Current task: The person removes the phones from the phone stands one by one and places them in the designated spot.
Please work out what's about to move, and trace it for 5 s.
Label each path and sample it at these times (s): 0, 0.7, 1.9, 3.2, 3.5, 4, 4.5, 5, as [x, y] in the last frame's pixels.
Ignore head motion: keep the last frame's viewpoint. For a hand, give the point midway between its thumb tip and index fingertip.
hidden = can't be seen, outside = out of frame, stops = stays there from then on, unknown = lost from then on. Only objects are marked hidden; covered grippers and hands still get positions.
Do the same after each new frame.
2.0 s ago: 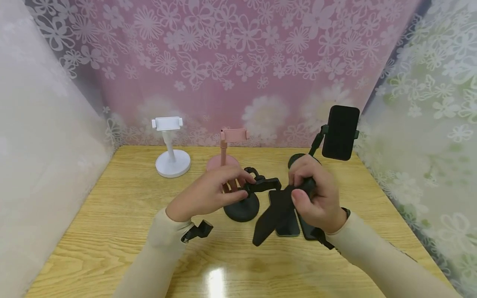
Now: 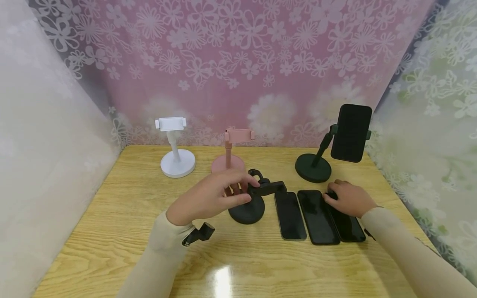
black phone stand: [253, 193] [250, 193] [252, 194] [269, 170] [275, 161] stops
left hand: [259, 193] [257, 193] [259, 196] [284, 148] [285, 143] [285, 145] [265, 158] [235, 164]
right hand: [329, 195] [311, 178] [301, 194] [335, 189] [335, 189] [325, 192] [305, 190] [290, 184]

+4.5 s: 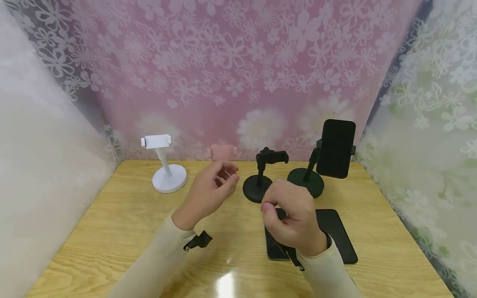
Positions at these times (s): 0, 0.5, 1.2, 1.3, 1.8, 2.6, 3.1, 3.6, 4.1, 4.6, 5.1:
dark green phone stand: [313, 161] [313, 161] [313, 161] [313, 161] [311, 161] [311, 162] [308, 162] [314, 154] [266, 185] [223, 216] [216, 223]
black smartphone: [336, 148] [336, 148] [336, 148] [335, 148] [337, 147] [338, 148] [337, 148] [356, 142] [310, 159] [240, 185] [227, 193]
left hand: [242, 173] [211, 179] [211, 185] [211, 185] [212, 187] [216, 190] [217, 192] [220, 193] [219, 195] [211, 199] [207, 210]
right hand: [269, 207] [259, 200] [335, 144] [339, 142] [342, 146] [339, 148] [340, 147] [352, 142] [308, 163] [243, 189] [231, 196]

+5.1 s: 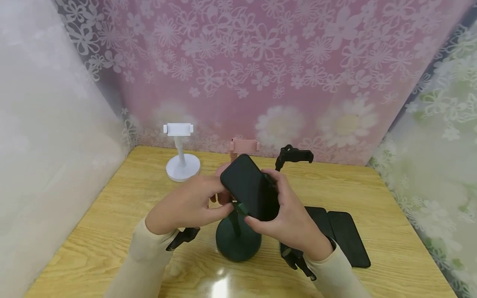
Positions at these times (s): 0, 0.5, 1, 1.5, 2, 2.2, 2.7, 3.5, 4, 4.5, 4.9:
dark green phone stand: [236, 218] [226, 219] [227, 219] [227, 222] [228, 223] [228, 223] [227, 222] [224, 220] stops
black smartphone: [251, 189] [252, 193] [253, 195] [254, 196] [254, 200] [255, 201] [251, 203] [248, 203] stops
left hand: [236, 205] [243, 210] [242, 214] [241, 217] [240, 217] [238, 214] [235, 211] [231, 205] [230, 207] [233, 207] [240, 206]
right hand: [259, 193] [258, 190] [260, 188] [260, 189] [261, 194] [263, 198] [267, 201] [265, 207] [265, 195] [254, 170] [235, 165]

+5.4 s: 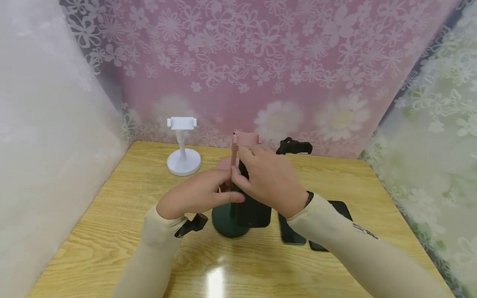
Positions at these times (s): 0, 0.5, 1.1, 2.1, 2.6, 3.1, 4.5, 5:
black smartphone: [255, 193] [258, 192] [250, 191] [253, 192] [250, 195] [248, 199] hidden [384, 230]
left hand: [247, 196] [248, 187] [249, 183] [246, 188] [243, 188] [242, 189] [260, 188] [260, 187]
right hand: [246, 166] [248, 167] [247, 167] [243, 160] [245, 157] [247, 161] unknown

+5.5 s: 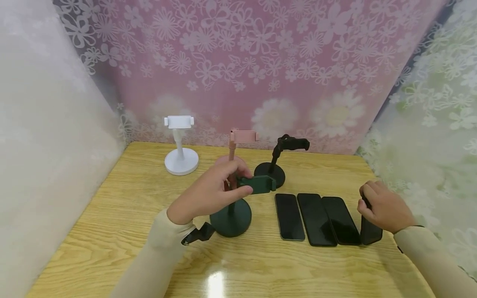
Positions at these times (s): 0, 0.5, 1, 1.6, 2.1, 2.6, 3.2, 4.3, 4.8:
dark green phone stand: [233, 201] [234, 200] [234, 200] [236, 200] [237, 201] [236, 201] [235, 202] [286, 208] [346, 161]
left hand: [257, 184] [257, 185] [256, 185] [257, 185] [258, 185] [257, 185] [257, 184] [236, 161] [240, 163]
right hand: [366, 199] [360, 202] [351, 200] [351, 202] [349, 195] [311, 174] [265, 179] [323, 168] [382, 133]

